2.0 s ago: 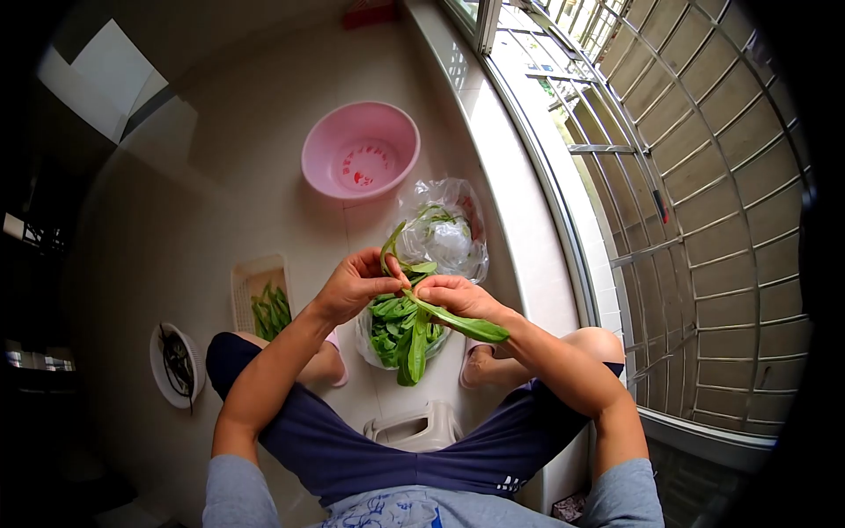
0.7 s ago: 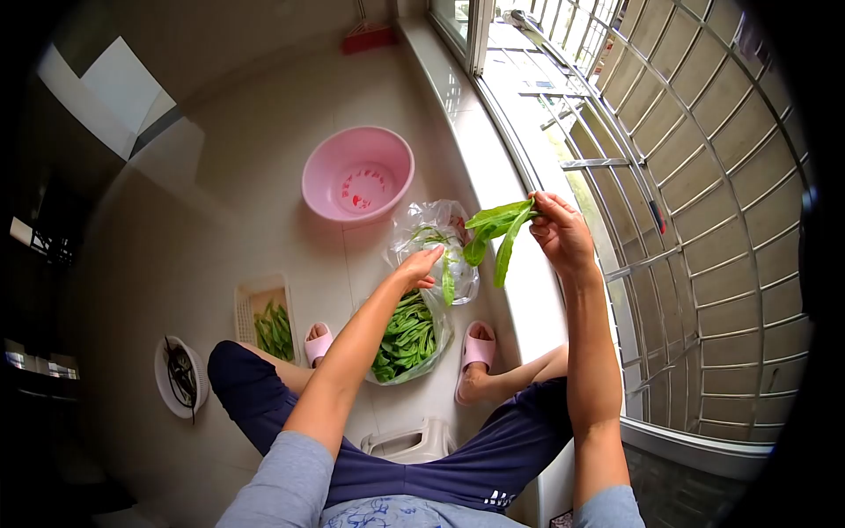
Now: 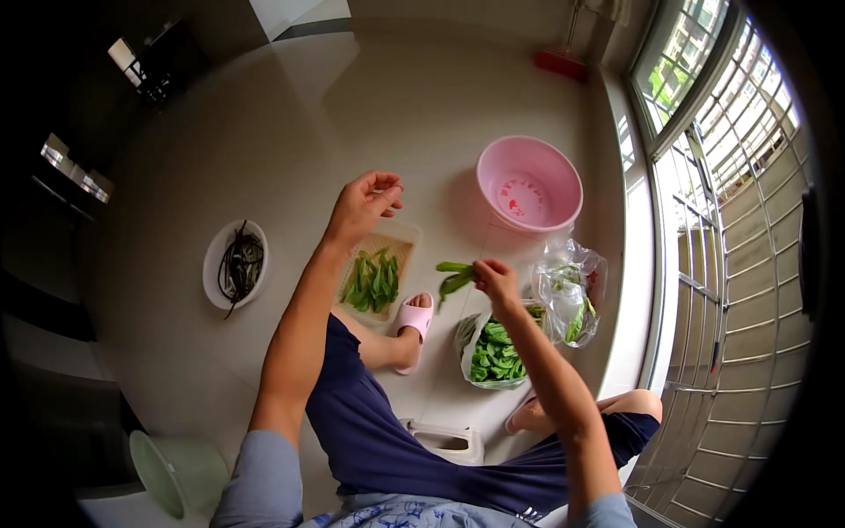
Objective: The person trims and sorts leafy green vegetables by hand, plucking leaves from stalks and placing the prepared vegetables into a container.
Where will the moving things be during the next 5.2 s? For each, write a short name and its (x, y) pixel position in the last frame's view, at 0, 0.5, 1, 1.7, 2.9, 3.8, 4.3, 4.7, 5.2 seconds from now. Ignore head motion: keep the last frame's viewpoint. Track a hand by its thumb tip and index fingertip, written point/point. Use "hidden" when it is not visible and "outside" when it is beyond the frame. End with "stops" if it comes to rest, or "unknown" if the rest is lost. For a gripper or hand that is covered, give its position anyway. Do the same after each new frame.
leafy green vegetable stalk: (457, 275) (383, 270) (386, 270) hidden hidden hidden hidden hidden hidden
left hand: (396, 191)/(399, 184) (394, 179)/(393, 172) (429, 185)/(426, 177) (501, 214)/(500, 200) (507, 226)/(509, 209) (496, 228)/(497, 212) (483, 237)/(477, 226) (495, 251)/(495, 232) (504, 251)/(504, 235)
right hand: (477, 262)/(473, 264) (398, 267)/(398, 261) (414, 276)/(413, 265) (540, 263)/(552, 262) (549, 278)/(566, 265) (567, 283)/(560, 275) (558, 286)/(560, 280) (547, 296)/(557, 288) (550, 297)/(547, 296)

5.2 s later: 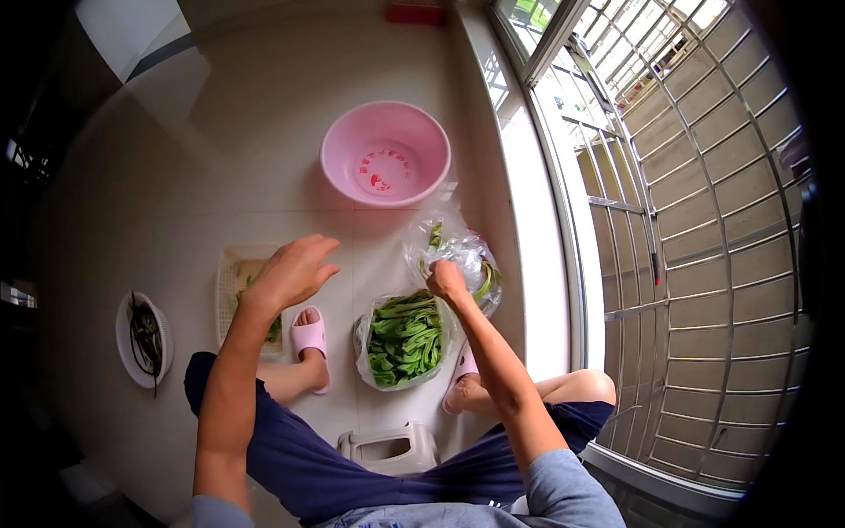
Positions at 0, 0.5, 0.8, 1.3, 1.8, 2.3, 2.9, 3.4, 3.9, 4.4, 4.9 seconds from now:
clear plastic bag with red print and scraps: (457, 261) (472, 266) (458, 259) (454, 243) (460, 250) (449, 255) stops
leafy green vegetable stalk: hidden hidden hidden hidden hidden hidden hidden hidden (419, 336) (396, 349) (424, 351)
left hand: (333, 270)/(331, 249) (466, 244)/(467, 208) (420, 214)/(420, 212) (407, 216)/(394, 210) (426, 263)/(437, 227) (369, 330)/(354, 318) (369, 317)/(348, 298) (354, 316)/(347, 275) (407, 346)/(411, 317) (403, 339)/(404, 325) (418, 326)/(424, 319)
right hand: (435, 276)/(432, 275) (483, 300)/(499, 307) (496, 282)/(489, 276) (498, 234)/(508, 225) (472, 286)/(480, 270) (446, 324)/(450, 322) (433, 327)/(428, 319) (446, 328)/(445, 331) (440, 341)/(440, 329) (442, 345)/(437, 332) (447, 320)/(435, 324)

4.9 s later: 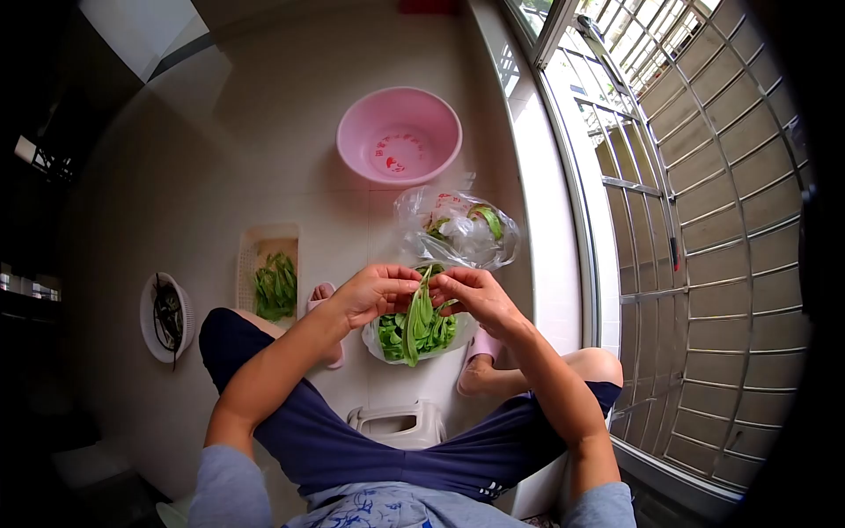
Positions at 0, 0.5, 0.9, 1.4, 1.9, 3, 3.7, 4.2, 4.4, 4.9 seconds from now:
leafy green vegetable stalk: (419, 310) (437, 313) (436, 306) (444, 317) (443, 318) (450, 317) (445, 314) (449, 306) (450, 302) (459, 300)
left hand: (413, 285)/(420, 280) (430, 292)/(433, 285) (426, 289)/(429, 282) (433, 288)/(437, 284) (430, 276)/(432, 278) (431, 277)/(435, 275) (428, 273)/(432, 271) (431, 274)/(433, 269) stops
right hand: (440, 278)/(431, 285) (447, 289)/(445, 293) (440, 299)/(441, 299) (456, 285)/(455, 287) (450, 302)/(448, 304) (458, 287)/(451, 288) (451, 297)/(444, 304) (460, 283)/(453, 286) (459, 281)/(451, 286) (453, 288)/(445, 299)

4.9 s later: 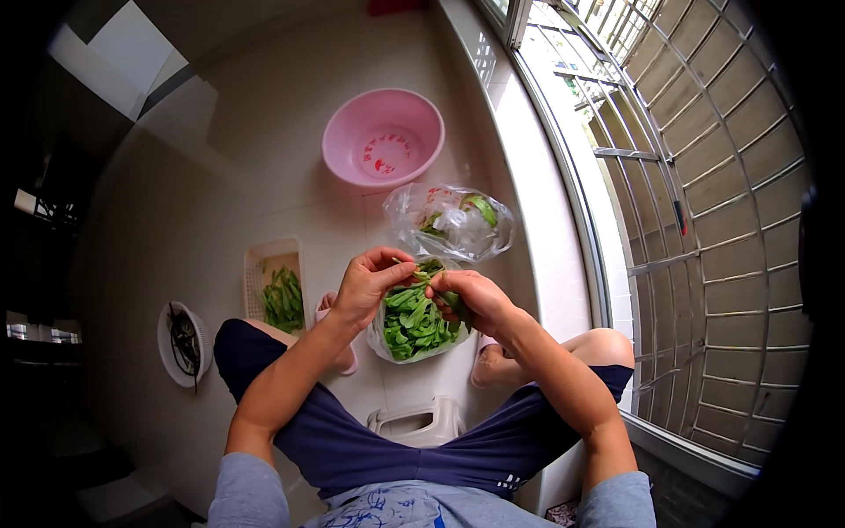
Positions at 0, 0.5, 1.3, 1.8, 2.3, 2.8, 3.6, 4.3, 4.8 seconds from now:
cream rectangular plastic basket: (276, 286) (276, 286) (276, 286) (276, 286) (284, 290) (309, 250) (322, 231) stops
leafy green vegetable stalk: (444, 293) (534, 238) (326, 290) (269, 294) hidden hidden hidden hidden hidden
left hand: (408, 266)/(410, 260) (443, 216)/(433, 214) (185, 224)/(200, 214) (159, 254)/(168, 244) (165, 258)/(172, 248) (175, 247)/(182, 238) (224, 225)/(234, 213) (289, 220)/(302, 212) (271, 226)/(282, 219)
right hand: (436, 282)/(430, 294) (533, 206)/(523, 207) (316, 275)/(313, 271) (264, 277)/(258, 279) (307, 301)/(321, 288) (323, 265)/(330, 267) (428, 276)/(425, 273) (431, 291)/(428, 290) (430, 288)/(430, 276)

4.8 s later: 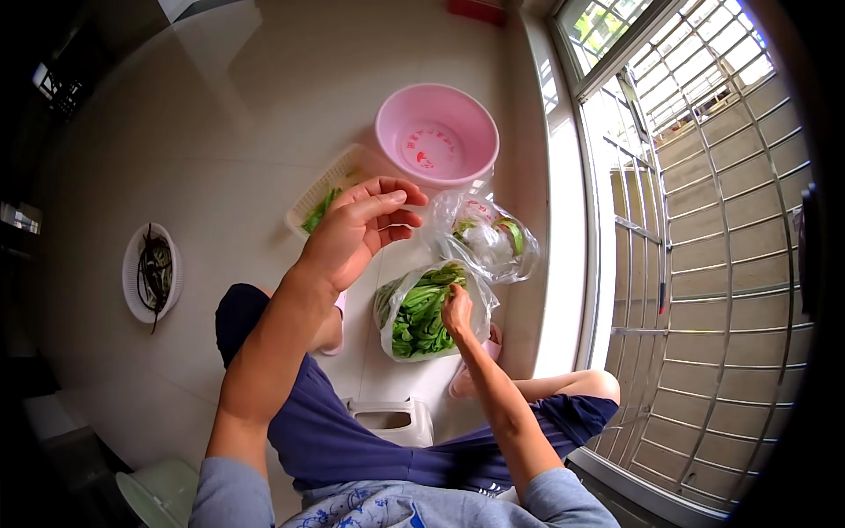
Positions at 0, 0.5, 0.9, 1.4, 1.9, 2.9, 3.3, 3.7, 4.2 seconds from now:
long leafy green vegetable stalk: hidden hidden (446, 305) (455, 323) (467, 331) (479, 323) (473, 315) (490, 325) (495, 323)
left hand: (399, 195)/(411, 192) (368, 180)/(383, 177) (378, 179)/(391, 177) (467, 309)/(477, 280) (487, 286)/(481, 290) (489, 275)/(491, 283) (489, 273)/(491, 279) (493, 275)/(491, 279) (500, 283)/(503, 277)
right hand: (449, 294)/(451, 283) (447, 266)/(450, 266) (447, 301)/(459, 290) (483, 308)/(480, 299) (534, 284)/(523, 270) (510, 314)/(505, 313) (512, 310)/(505, 302) (498, 314)/(491, 316) (505, 314)/(497, 316)

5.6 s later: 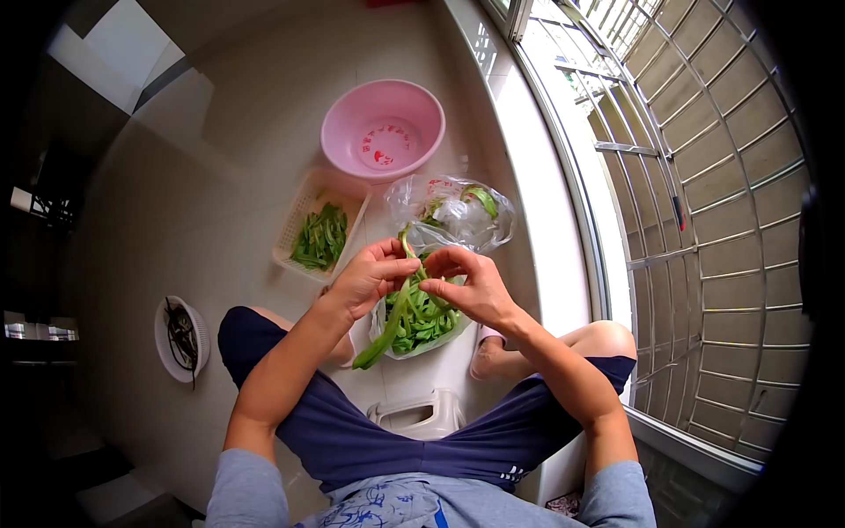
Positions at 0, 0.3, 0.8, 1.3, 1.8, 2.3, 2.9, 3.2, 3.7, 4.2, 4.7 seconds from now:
long leafy green vegetable stalk: (405, 297) (415, 301) (415, 302) (401, 282) (399, 279) (431, 302) (423, 306) (424, 311) (421, 309) (421, 308) (424, 299)
left hand: (414, 261)/(415, 253) (420, 262)/(424, 260) (426, 275)/(427, 276) (397, 241)/(395, 246) (390, 242)/(388, 249) (425, 266)/(429, 269) (418, 255)/(419, 257) (422, 254)/(421, 257) (424, 272)/(427, 266) (418, 265)/(422, 260) (409, 254)/(417, 250)
right hand: (426, 286)/(431, 274) (435, 279)/(435, 272) (440, 278)/(435, 280) (443, 288)/(443, 281) (452, 271)/(443, 277) (440, 271)/(435, 277) (452, 251)/(452, 254) (424, 289)/(436, 287) (430, 294)/(430, 297) (428, 283)/(427, 293) (436, 265)/(430, 277)

